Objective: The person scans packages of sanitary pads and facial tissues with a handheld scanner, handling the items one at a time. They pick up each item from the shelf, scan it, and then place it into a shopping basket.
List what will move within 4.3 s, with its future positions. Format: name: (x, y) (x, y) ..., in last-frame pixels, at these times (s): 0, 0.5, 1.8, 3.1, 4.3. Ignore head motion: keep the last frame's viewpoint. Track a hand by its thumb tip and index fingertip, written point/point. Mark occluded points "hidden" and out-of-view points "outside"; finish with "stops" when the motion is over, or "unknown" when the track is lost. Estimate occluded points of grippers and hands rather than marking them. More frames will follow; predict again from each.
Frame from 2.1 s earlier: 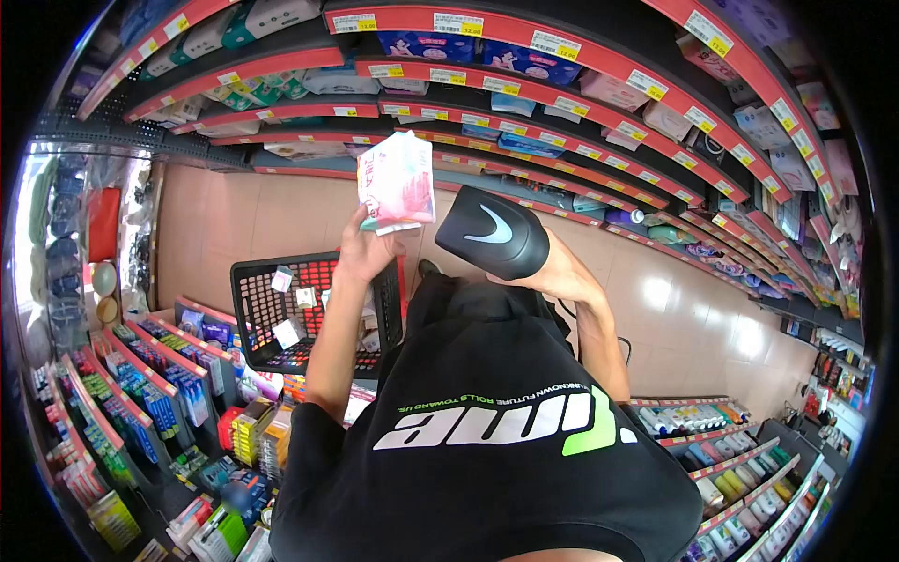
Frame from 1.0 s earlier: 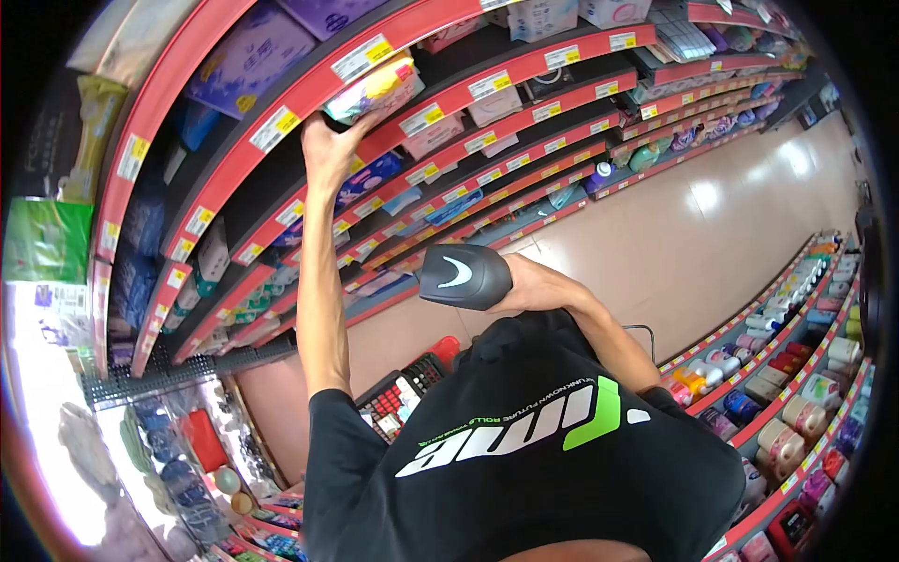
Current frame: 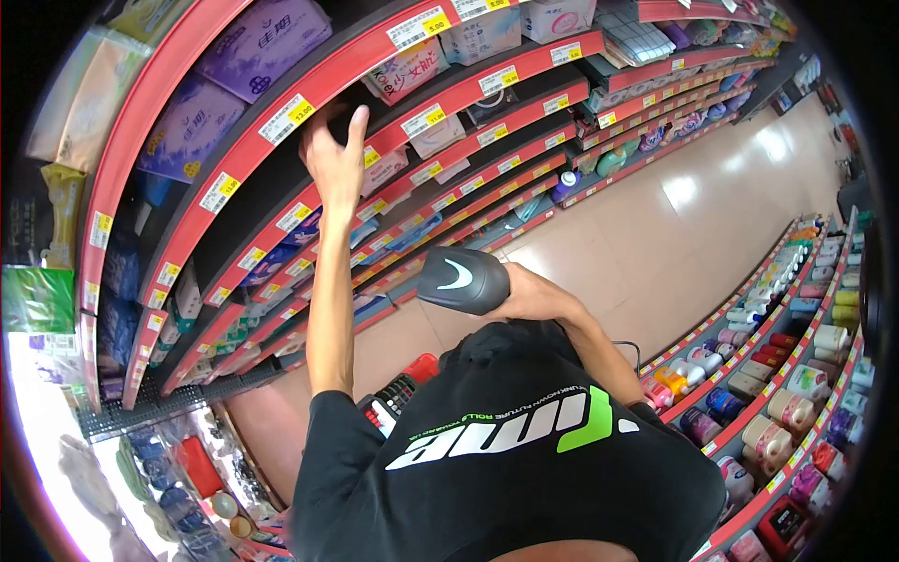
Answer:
black handheld barcode scanner: (464, 281) (413, 302) (339, 442) (338, 436) (356, 374)
white pack with pink ring design: hidden hidden (390, 427) (347, 472) (326, 345)
left hand: (364, 111)/(335, 104) (339, 326)/(343, 328) (410, 426)/(386, 439) (349, 479)/(350, 482) (346, 373)/(301, 358)
right hand: (481, 321)/(471, 290) (440, 335)/(423, 304) (351, 456)/(344, 442) (352, 452)/(338, 434) (379, 404)/(365, 375)

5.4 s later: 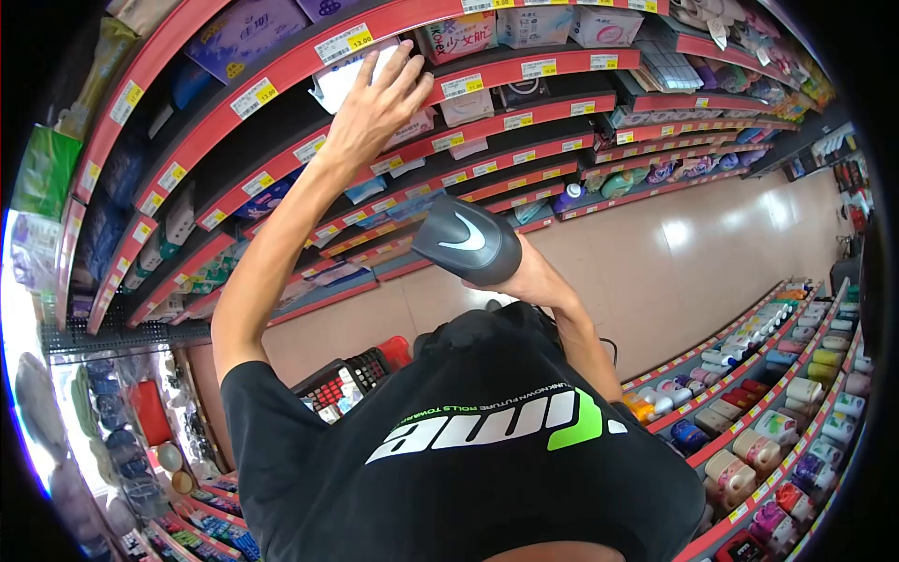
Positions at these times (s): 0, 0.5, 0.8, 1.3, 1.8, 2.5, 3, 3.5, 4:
black handheld barcode scanner: (466, 240) (460, 245) (477, 239) (494, 235) (444, 242) (309, 389) (291, 389) (299, 391) (306, 382)
white pack with pink ring design: (351, 77) (388, 62) (368, 59) hidden hidden hidden hidden hidden hidden
gray and white patterned pack: hidden hidden hidden hidden hidden (356, 411) (354, 412) (341, 431) (346, 444)
left hand: (394, 100)/(426, 72) (386, 71)/(395, 38) (368, 67)/(351, 39) (373, 59)/(344, 25) (335, 161)/(323, 156) (364, 415)/(353, 424) (364, 421)/(347, 425) (353, 423)/(333, 427) (352, 409)/(333, 402)
right hand: (471, 287)/(465, 249) (466, 290)/(460, 251) (479, 285)/(473, 240) (492, 283)/(491, 235) (446, 287)/(442, 240) (322, 407)/(310, 384) (303, 408)/(301, 391) (309, 412)/(305, 391) (314, 404)/(313, 387)

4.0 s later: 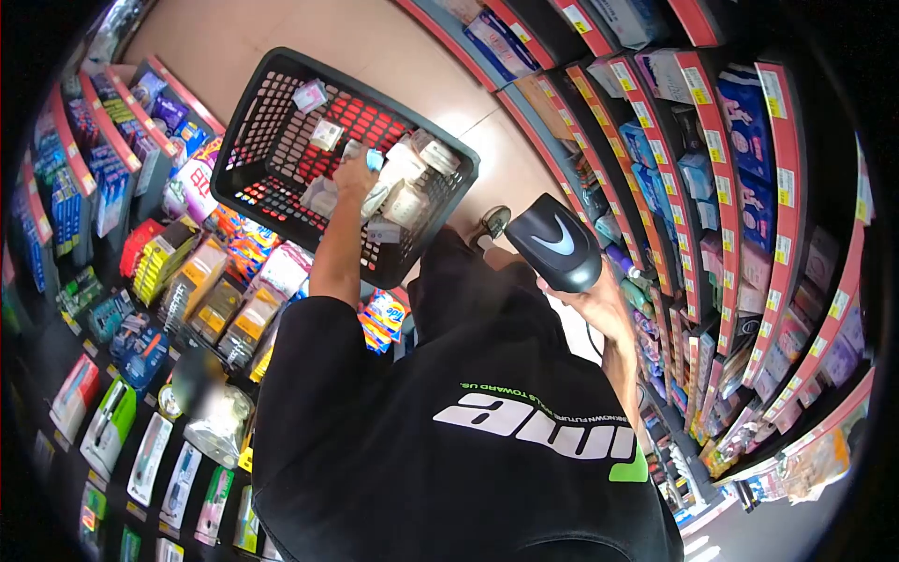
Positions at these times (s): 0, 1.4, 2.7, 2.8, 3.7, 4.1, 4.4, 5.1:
black handheld barcode scanner: (553, 243) (677, 306) (715, 352) (712, 363) (693, 341) (597, 266) (526, 250) (547, 232)
blue and white ABC pack: (372, 160) (651, 180) (812, 305) (810, 316) hidden hidden hidden hidden
small white and beige pack: (326, 135) (326, 135) (326, 135) (326, 135) (326, 135) (326, 135) (326, 135) (341, 157)
left hand: (376, 175)/(365, 141) (627, 211)/(652, 180) (805, 322)/(831, 281) (802, 332)/(813, 310) (752, 279)/(748, 262) (362, 211)/(351, 212) (330, 152)/(307, 142) (356, 180)/(310, 171)
right hand: (541, 289)/(546, 254) (646, 355)/(678, 288) (695, 370)/(714, 338) (694, 379)/(712, 351) (671, 360)/(690, 328) (591, 314)/(591, 259) (533, 282)/(528, 259) (559, 282)/(562, 206)

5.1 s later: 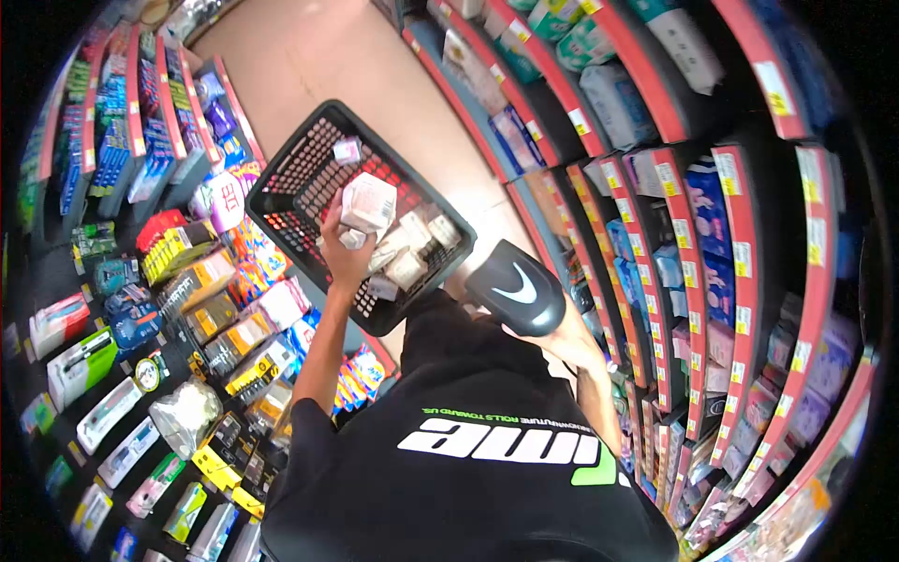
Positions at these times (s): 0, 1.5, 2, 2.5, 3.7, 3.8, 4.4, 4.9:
black handheld barcode scanner: (515, 288) (673, 433) (671, 439) (675, 442) (497, 316) (502, 316) (521, 298) (601, 350)
small white and beige pack: (368, 205) (771, 363) (770, 373) (767, 374) hidden hidden hidden hidden
pink and white ABC pack: (347, 150) (347, 150) hidden hidden (346, 149) (345, 149) (390, 180) (548, 219)
left hand: (374, 227)/(342, 209) (782, 365)/(792, 335) (755, 375)/(778, 356) (765, 365)/(783, 351) (366, 158)/(332, 158) (363, 154)/(329, 157) (389, 214)/(357, 178) (523, 248)/(542, 269)
right hand: (520, 328)/(531, 270) (649, 449)/(680, 423) (651, 455)/(671, 435) (653, 458)/(677, 438) (497, 340)/(498, 320) (497, 339)/(499, 319) (510, 346)/(526, 276) (569, 402)/(602, 336)

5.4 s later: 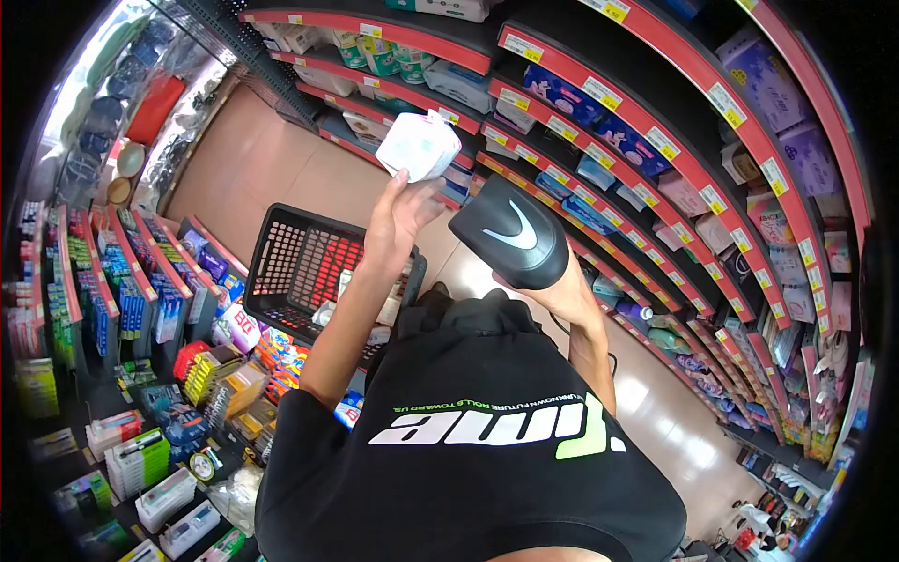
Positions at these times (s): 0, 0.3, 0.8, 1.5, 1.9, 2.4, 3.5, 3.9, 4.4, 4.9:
black handheld barcode scanner: (508, 232) (513, 231) (622, 288) (675, 337) (669, 327) (669, 338) (667, 333) (674, 327) (664, 299) (654, 305)
pink and white ABC pack: (419, 146) (444, 156) (664, 139) (750, 194) (752, 195) (744, 190) stops
left hand: (402, 173)/(420, 164) (428, 187)/(418, 159) (608, 154)/(627, 106) (729, 177)/(751, 153) (739, 206)/(753, 165) (726, 107)/(729, 87) (731, 93)/(731, 77) (733, 98)/(731, 80) (684, 96)/(680, 73) (665, 66)/(666, 47)
right hand: (497, 289)/(508, 221) (499, 286)/(513, 221) (596, 326)/(626, 275) (655, 360)/(671, 338) (647, 356)/(666, 329) (650, 362)/(663, 342) (651, 355)/(659, 342) (658, 347)/(667, 332) (651, 324)/(657, 307) (638, 332)/(648, 311)

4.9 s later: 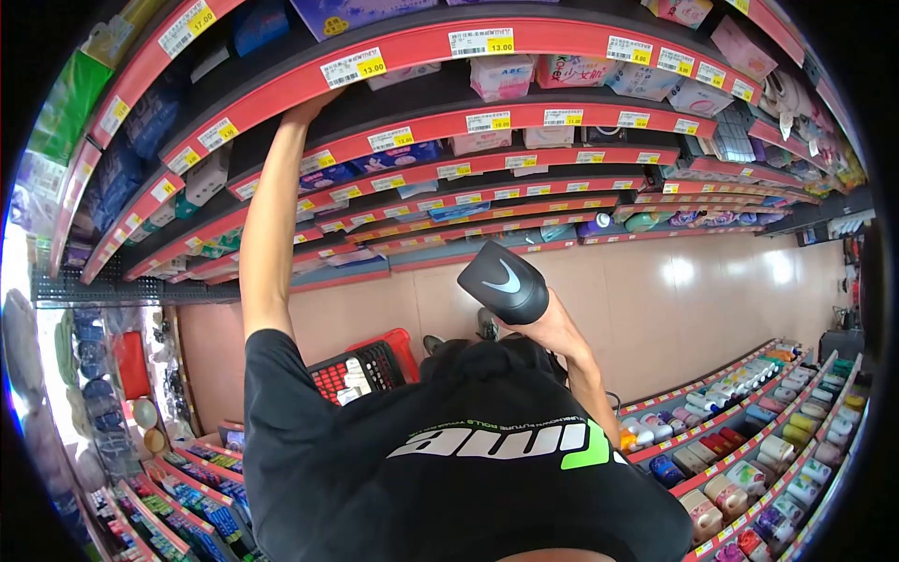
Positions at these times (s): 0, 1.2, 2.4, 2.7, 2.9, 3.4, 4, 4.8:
black handheld barcode scanner: (503, 282) (352, 379) (349, 385) (341, 391) (332, 393) (343, 371) (406, 341) (402, 336)
white pack with blue print: hidden (389, 420) (390, 418) (367, 427) (335, 427) (305, 347) (330, 331) (310, 319)
left hand: (343, 67)/(335, 46) (392, 426)/(381, 419) (400, 416)/(381, 422) (374, 429)/(356, 433) (339, 439)/(323, 434) (293, 383)/(326, 361) (336, 361)/(298, 346) (322, 353)/(272, 336)
right hand: (502, 322)/(503, 292) (362, 405)/(357, 379) (357, 409)/(352, 384) (350, 417)/(344, 391) (348, 422)/(331, 388) (362, 401)/(353, 373) (420, 384)/(405, 330) (413, 380)/(403, 340)

